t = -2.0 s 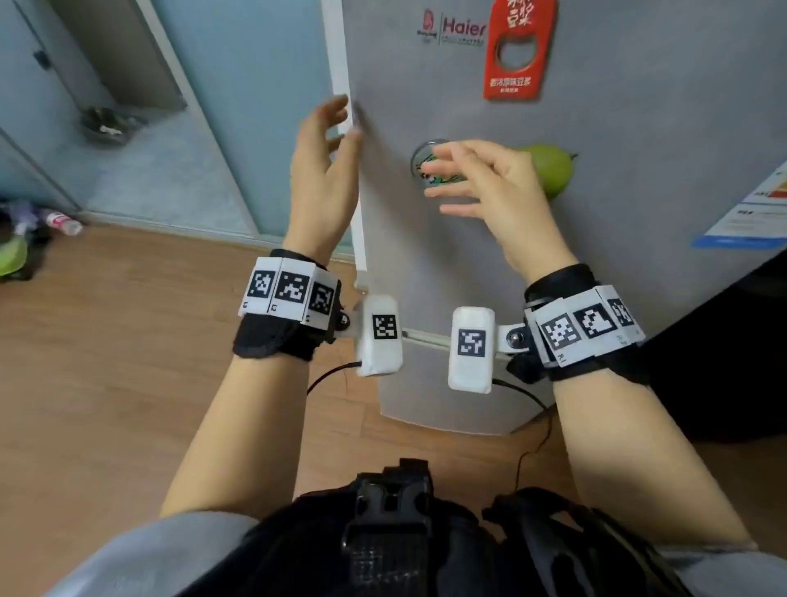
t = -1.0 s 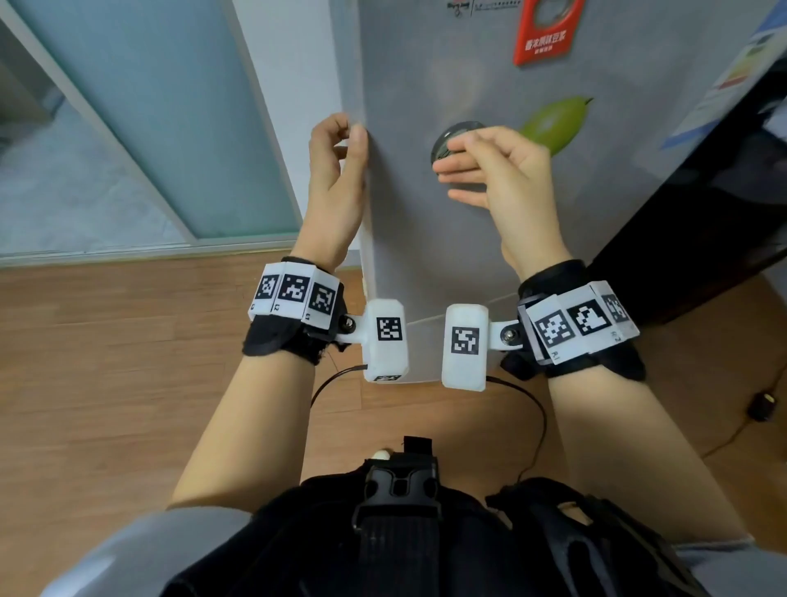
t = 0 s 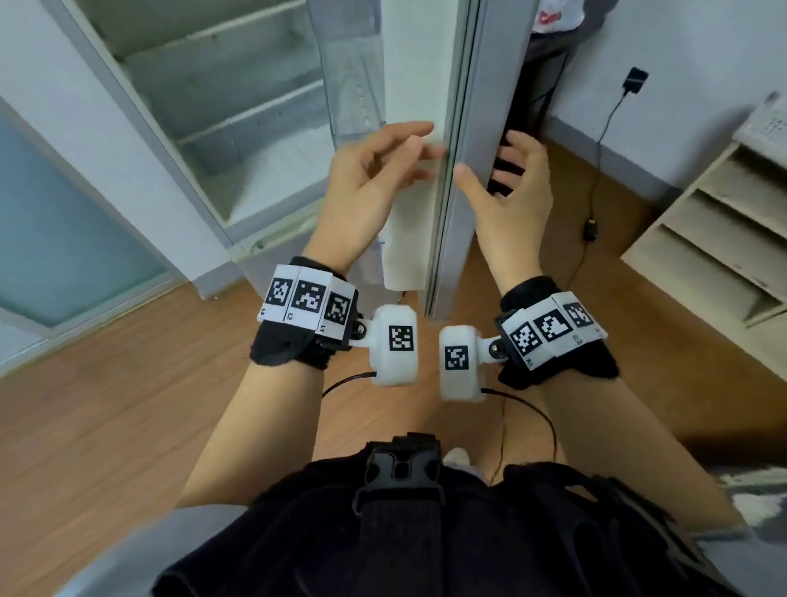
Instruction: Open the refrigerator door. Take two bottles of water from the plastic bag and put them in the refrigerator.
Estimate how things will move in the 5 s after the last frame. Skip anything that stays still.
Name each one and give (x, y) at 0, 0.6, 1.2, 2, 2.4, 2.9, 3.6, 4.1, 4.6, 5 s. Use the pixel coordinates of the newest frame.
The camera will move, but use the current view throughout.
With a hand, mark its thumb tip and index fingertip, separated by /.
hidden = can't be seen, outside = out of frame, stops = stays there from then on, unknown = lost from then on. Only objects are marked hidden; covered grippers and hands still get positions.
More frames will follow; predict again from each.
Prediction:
refrigerator door: (430, 135) (544, 102) (524, 42) (474, 20) (485, 20) outside stops
left hand: (407, 140)/(423, 129) (535, 111)/(539, 94) (625, 66)/(666, 14) (609, 3)/outside (622, 3)/outside (674, 3)/outside outside outside outside outside
right hand: (462, 163)/(507, 134) (646, 127)/(666, 107) (665, 57)/(663, 39) (620, 17)/(618, 6) (639, 19)/(626, 17) (691, 3)/(677, 4) outside outside outside outside

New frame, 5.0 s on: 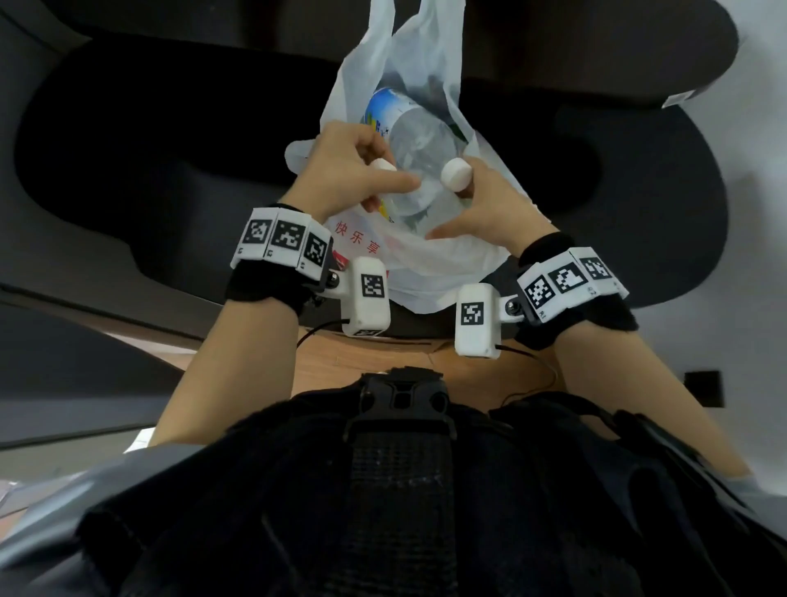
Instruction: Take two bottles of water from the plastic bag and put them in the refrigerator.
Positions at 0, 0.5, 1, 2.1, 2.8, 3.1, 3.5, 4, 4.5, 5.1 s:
water bottle with blue label: (393, 191) (500, 187) (518, 182) (443, 293) outside outside outside outside outside outside
water bottle with blue label: hidden hidden (428, 204) (284, 280) outside outside outside outside outside outside
left hand: (420, 179)/(392, 171) (440, 162)/(463, 122) (426, 218)/(444, 203) (240, 95)/(250, 134) unknown
right hand: (422, 236)/(445, 174) (470, 217)/(499, 164) (476, 207)/(524, 167) (369, 260)/(419, 148) outside outside outside outside outside outside

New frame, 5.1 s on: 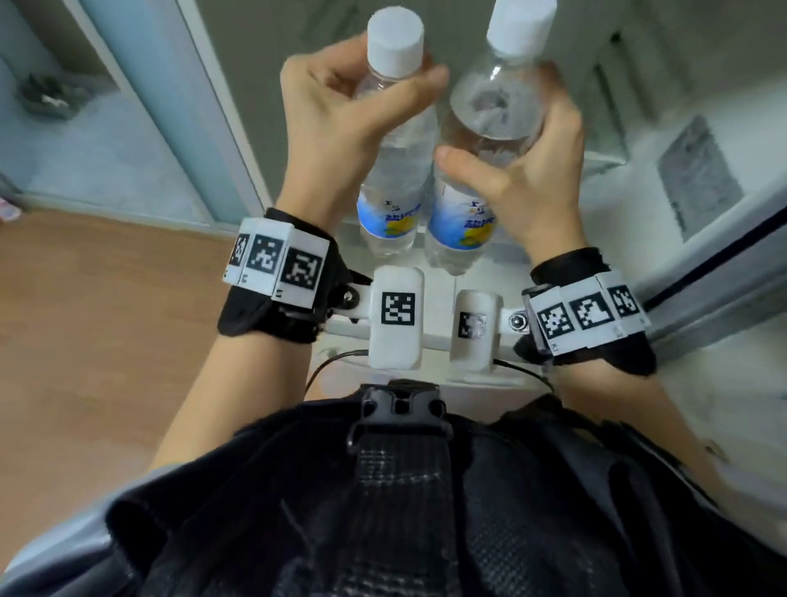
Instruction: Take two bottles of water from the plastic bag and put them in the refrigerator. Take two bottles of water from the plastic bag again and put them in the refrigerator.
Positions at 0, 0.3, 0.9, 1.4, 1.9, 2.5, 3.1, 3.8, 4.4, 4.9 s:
water bottle with blue label: (484, 148) (545, 71) (598, 18) (589, 16) (603, 7) (608, 5) (610, 5) (566, 87) hidden hidden
water bottle with blue label: (396, 148) (465, 41) outside outside outside outside outside (517, 71) hidden hidden
left hand: (434, 87)/(424, 83) outside outside outside (528, 94)/(510, 42) (539, 77)/(518, 24) (538, 81)/(514, 36) (556, 190)/(574, 185) outside outside
right hand: (444, 139)/(487, 101) (509, 54)/(578, 24) outside (547, 41)/(616, 4) (538, 91)/(594, 60) (550, 71)/(609, 39) (560, 76)/(601, 60) (580, 222)/(569, 208) outside outside

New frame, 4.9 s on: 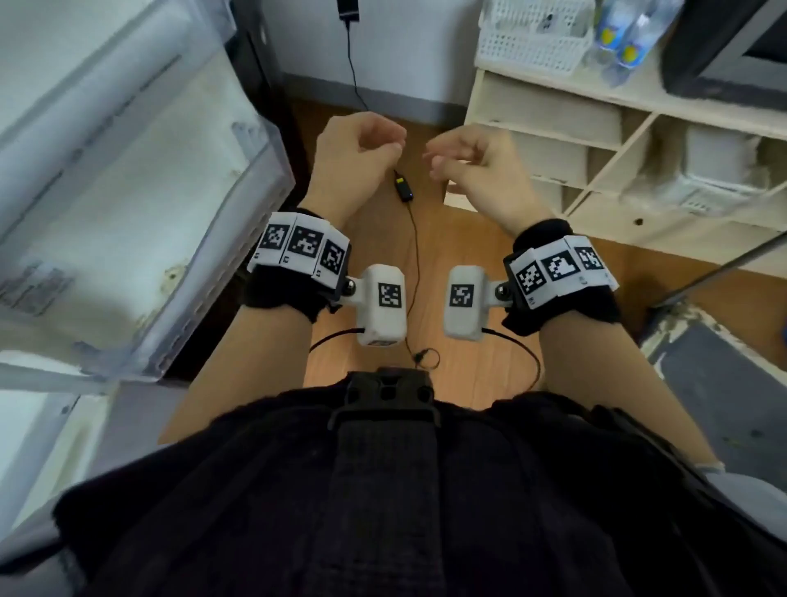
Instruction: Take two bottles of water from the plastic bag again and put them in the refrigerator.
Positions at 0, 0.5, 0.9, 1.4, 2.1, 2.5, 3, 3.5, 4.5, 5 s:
left hand: (398, 143)/(407, 133) outside outside outside outside outside outside outside outside outside
right hand: (434, 160)/(424, 149) outside outside outside outside outside outside outside outside outside

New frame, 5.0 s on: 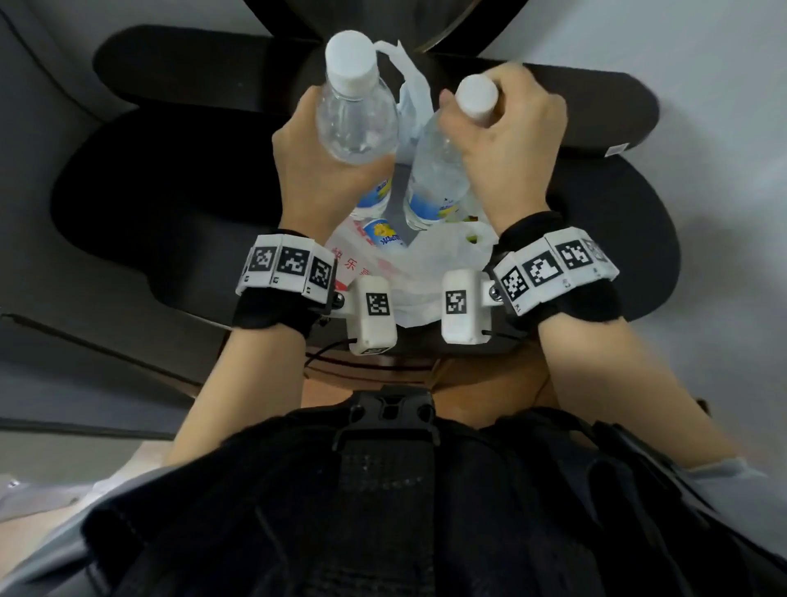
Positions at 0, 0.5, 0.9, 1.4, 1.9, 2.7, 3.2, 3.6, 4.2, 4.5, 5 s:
water bottle with blue label: (359, 129) (230, 278) outside outside outside outside outside outside outside outside outside
water bottle with blue label: (443, 163) (366, 297) outside outside outside outside outside outside outside outside outside
left hand: (391, 137)/(350, 112) (281, 294)/(217, 244) outside unknown
right hand: (441, 85)/(467, 100) (269, 178)/(358, 212) outside unknown

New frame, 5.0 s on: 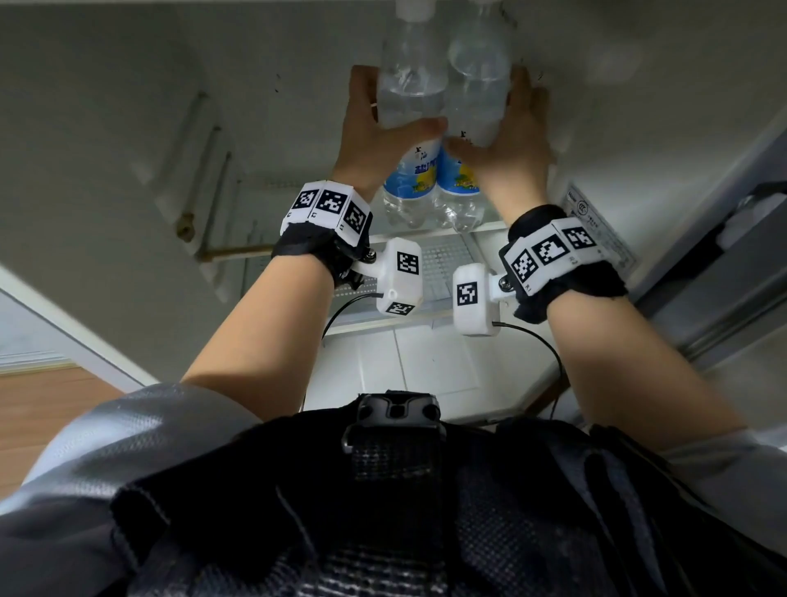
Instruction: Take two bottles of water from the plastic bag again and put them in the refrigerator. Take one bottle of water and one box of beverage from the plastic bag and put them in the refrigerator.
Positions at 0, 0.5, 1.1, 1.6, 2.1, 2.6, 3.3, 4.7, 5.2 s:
water bottle with blue label: (412, 117) (414, 121) (415, 120) (417, 126) (417, 145) hidden hidden hidden hidden
water bottle with blue label: (473, 117) (478, 120) (477, 116) (477, 124) (475, 141) hidden hidden hidden hidden
left hand: (445, 125)/(398, 90) (424, 125)/(384, 105) (433, 193)/(391, 154) (430, 194)/(396, 154) (427, 217)/(372, 175) (522, 403)/(560, 402) outside outside outside
right hand: (446, 135)/(512, 72) (440, 192)/(486, 152) (437, 179)/(483, 138) (440, 204)/(473, 166) (465, 225)/(486, 194) (563, 431)/(551, 420) outside outside outside

